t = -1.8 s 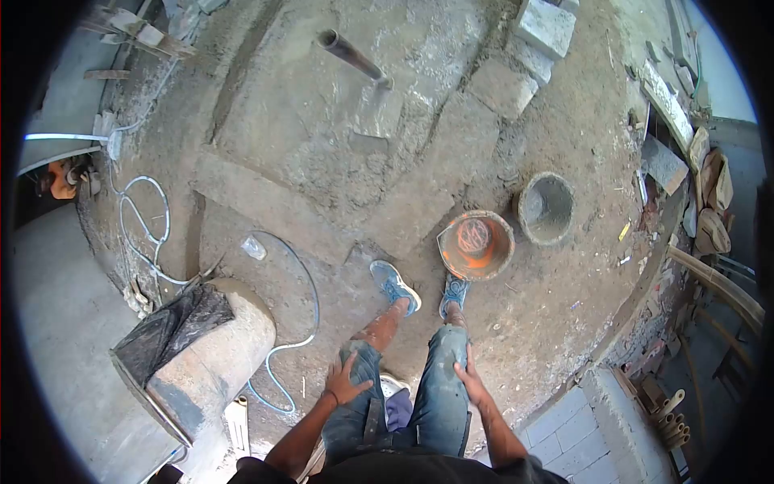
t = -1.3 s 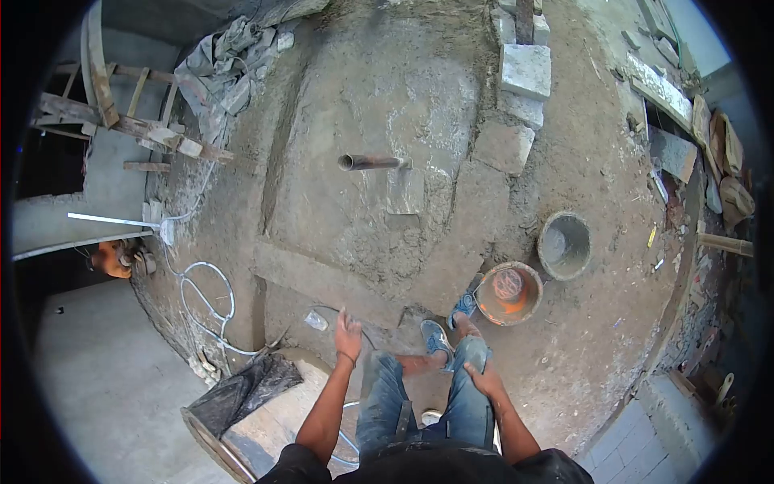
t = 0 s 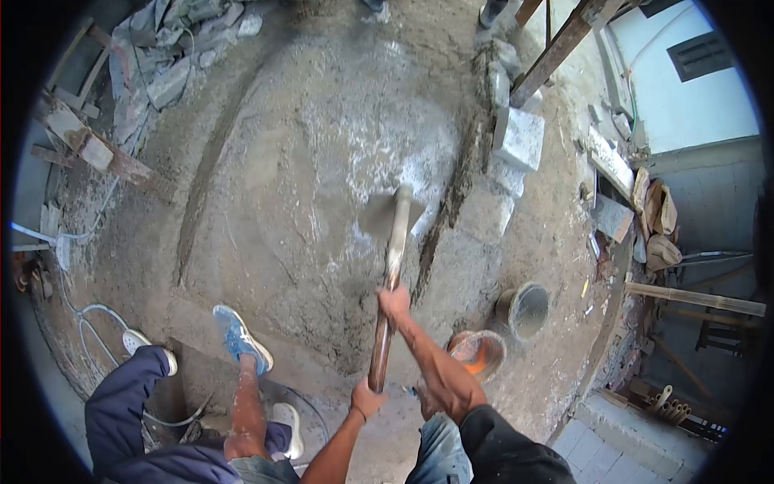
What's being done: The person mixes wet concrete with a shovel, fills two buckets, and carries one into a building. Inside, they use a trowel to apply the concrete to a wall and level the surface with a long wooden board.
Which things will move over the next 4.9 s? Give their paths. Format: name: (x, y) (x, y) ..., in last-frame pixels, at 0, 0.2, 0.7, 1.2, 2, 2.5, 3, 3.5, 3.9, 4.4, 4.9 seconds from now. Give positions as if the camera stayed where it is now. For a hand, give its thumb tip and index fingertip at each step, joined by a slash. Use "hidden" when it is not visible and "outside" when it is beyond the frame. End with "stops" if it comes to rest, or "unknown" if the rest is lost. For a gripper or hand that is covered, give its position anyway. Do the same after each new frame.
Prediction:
wooden-handled hoe-like shovel: (393, 269) (419, 223) (392, 318) (394, 346) (461, 394) (462, 402) (416, 276) (364, 362) (441, 357) (488, 408) (524, 369)
left hand: (387, 391)/(378, 377) (405, 334)/(394, 327) (359, 424)/(350, 420) (426, 431)/(413, 437) (372, 409)/(371, 400) (378, 470)/(371, 461) (389, 374)/(382, 368) (348, 448)/(339, 449) outside/(473, 481) (396, 473)/(386, 464) (417, 447)/(417, 429)
right hand: (379, 286)/(388, 285) (404, 232)/(409, 234) (365, 324)/(366, 327) (379, 336)/(381, 338) (462, 388)/(468, 388) (458, 409)/(462, 408) (394, 277)/(397, 280) (339, 360)/(340, 364) (437, 380)/(437, 380) (479, 416)/(489, 416) (507, 383)/(511, 383)

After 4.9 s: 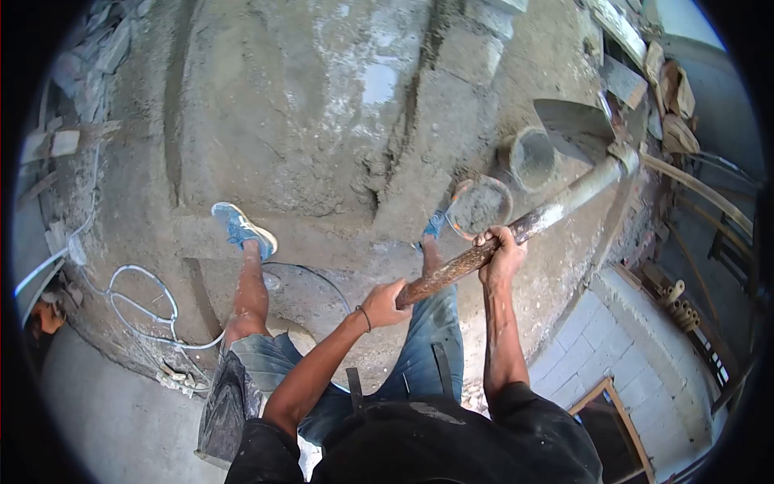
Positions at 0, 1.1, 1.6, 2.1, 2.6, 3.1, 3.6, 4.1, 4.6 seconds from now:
wooden-handled hoe-like shovel: (532, 223) (315, 217) (572, 240) (570, 213) (412, 101) (364, 181) (339, 220) (579, 247) (575, 231)
left hand: (410, 304)/(409, 283) (326, 274)/(339, 285) (523, 403)/(497, 373) (460, 253)/(459, 231) (410, 222)/(402, 215) (373, 296)/(367, 297) (353, 306)/(355, 317) (526, 418)/(522, 401) (453, 270)/(451, 245)
right hand: (498, 225)/(503, 225) (314, 203)/(315, 206) (553, 252)/(557, 251) (543, 207)/(551, 210) (399, 103)/(405, 103) (359, 198)/(370, 196) (343, 217)/(346, 219) (554, 283)/(561, 275) (537, 229)/(545, 230)

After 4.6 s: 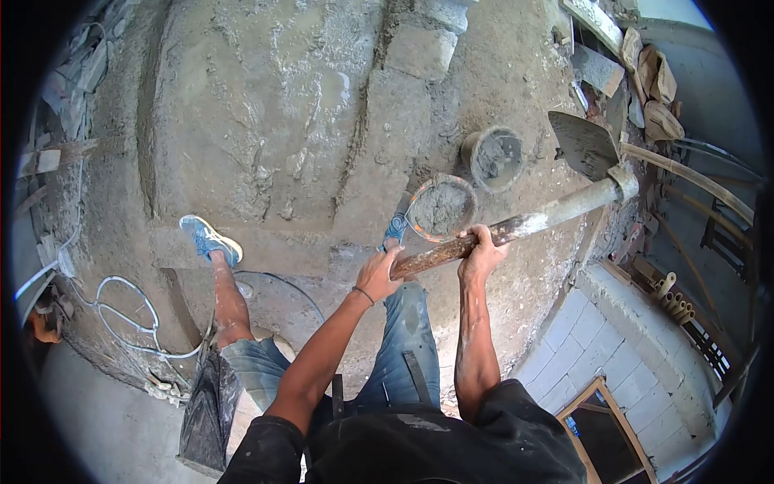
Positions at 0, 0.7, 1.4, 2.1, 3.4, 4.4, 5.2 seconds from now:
wooden-handled hoe-like shovel: (530, 223) (273, 137) (240, 214) (186, 147) (544, 219) (500, 234) (204, 230)
left hand: (399, 272)/(394, 246) (261, 230)/(258, 228) (218, 269)/(236, 277) (177, 202)/(183, 205) (470, 374)/(446, 321) (374, 310)/(377, 284) (185, 313)/(188, 304)
right hand: (479, 223)/(491, 223) (278, 135)/(287, 137) (259, 207)/(263, 207) (199, 132)/(206, 132) (526, 216)/(533, 218) (460, 239)/(460, 240) (205, 230)/(209, 234)

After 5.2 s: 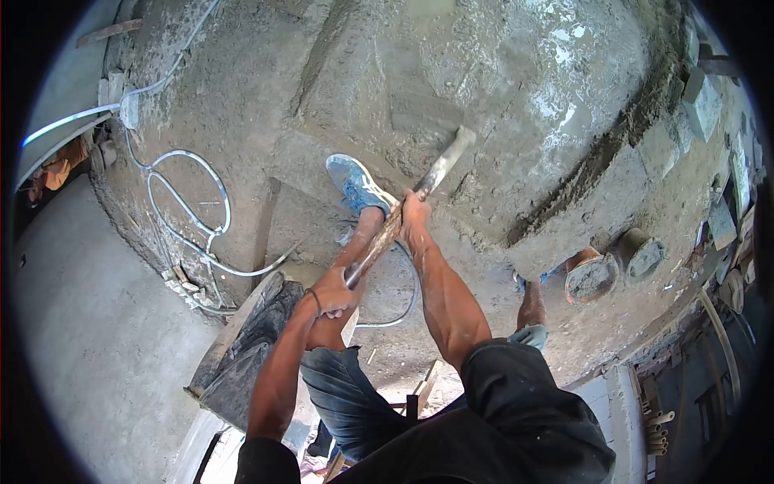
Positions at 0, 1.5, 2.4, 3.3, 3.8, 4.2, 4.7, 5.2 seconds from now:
wooden-handled hoe-like shovel: (417, 194) (632, 318) (524, 176) (607, 293) (630, 336) (627, 328) (502, 213) (492, 184)
left hand: (351, 294)/(349, 276) (573, 330)/(579, 314) (529, 292)/(520, 288) (645, 431)/(639, 424) (586, 380)/(587, 366) (585, 375)/(587, 368) (538, 329)/(535, 322) (554, 270)/(572, 249)
right hand: (404, 187)/(404, 193) (640, 328)/(641, 336) (542, 176)/(554, 173) (635, 330)/(631, 325) (647, 358)/(651, 359) (649, 363)/(652, 358) (581, 338)/(581, 333) (553, 330)/(555, 324)

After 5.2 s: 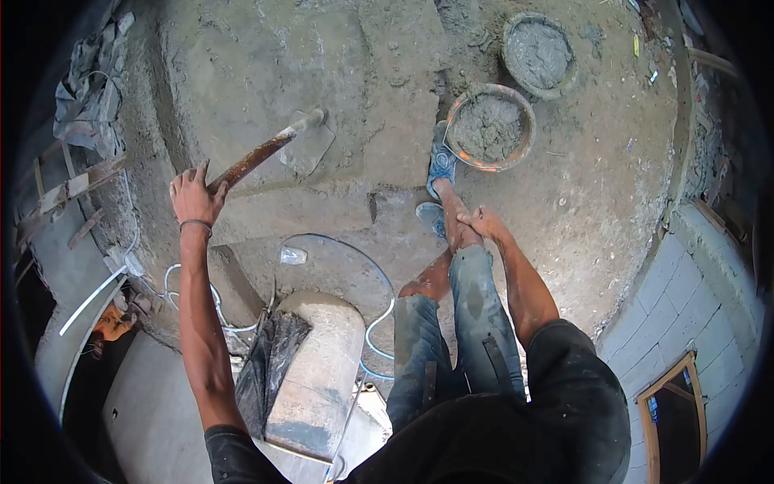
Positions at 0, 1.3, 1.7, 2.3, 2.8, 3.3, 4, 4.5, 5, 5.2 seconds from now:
orange bucket with wire handle: (490, 126) (490, 126) (490, 126) (490, 126) (488, 130) (494, 146) (521, 381) (602, 342) (624, 348) (619, 342)
gray cement-coated bucket: (539, 54) (539, 54) (539, 54) (539, 54) (539, 54) (538, 56) (613, 100) (604, 196) (565, 309) (540, 362)
left hand: (217, 179)/(206, 157) (429, 263)/(422, 255) (493, 204)/(485, 198) (468, 135)/(444, 130) (463, 142)/(433, 138) (512, 177)/(513, 175) (541, 423)/(549, 427) (599, 376)/(603, 374) (629, 378)/(626, 369) (626, 370)/(622, 363)
right hand: (459, 216)/(480, 207) (559, 210)/(572, 201) (583, 181)/(591, 177) (582, 178)/(585, 167) (594, 159)/(602, 156) (567, 61)/(574, 53) (644, 114)/(639, 114) (589, 215)/(585, 210) (592, 334)/(594, 333) (547, 388)/(549, 389)

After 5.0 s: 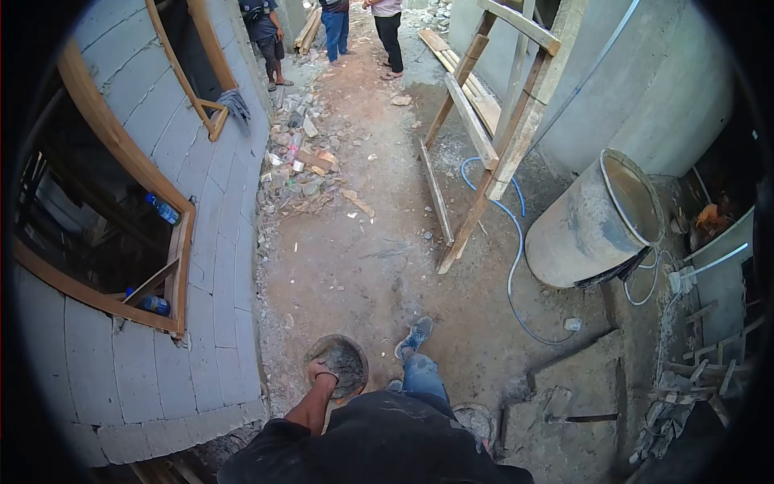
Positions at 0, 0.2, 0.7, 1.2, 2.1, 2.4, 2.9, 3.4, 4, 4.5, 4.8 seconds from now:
orange bucket with wire handle: (337, 365) (330, 352) (304, 283) (304, 191) (356, 82) (375, 66) (394, 51) (397, 42) (391, 24) (386, 18) (386, 10)
gray cement-coated bucket: (473, 425) (467, 374) (435, 238) (412, 163) (422, 91) (437, 78) (450, 55) (446, 38) (432, 24) (423, 15) (420, 11)
left hand: (322, 354)/(325, 354) (308, 337)/(314, 337) (282, 265)/(286, 273) (289, 174)/(293, 180) (350, 66)/(349, 71) (369, 51)/(368, 56) (389, 39)/(390, 41) (391, 30)/(392, 33) (388, 15)/(388, 16) (383, 10)/(383, 12) (383, 4)/(383, 4)
right hand: (468, 436)/(469, 438) (469, 372)/(470, 375) (442, 232)/(443, 232) (416, 153)/(416, 151) (423, 83)/(423, 83) (438, 70)/(438, 70) (450, 49)/(450, 48) (447, 33)/(448, 32) (434, 19)/(434, 18) (424, 10)/(425, 10) (421, 7)/(421, 7)

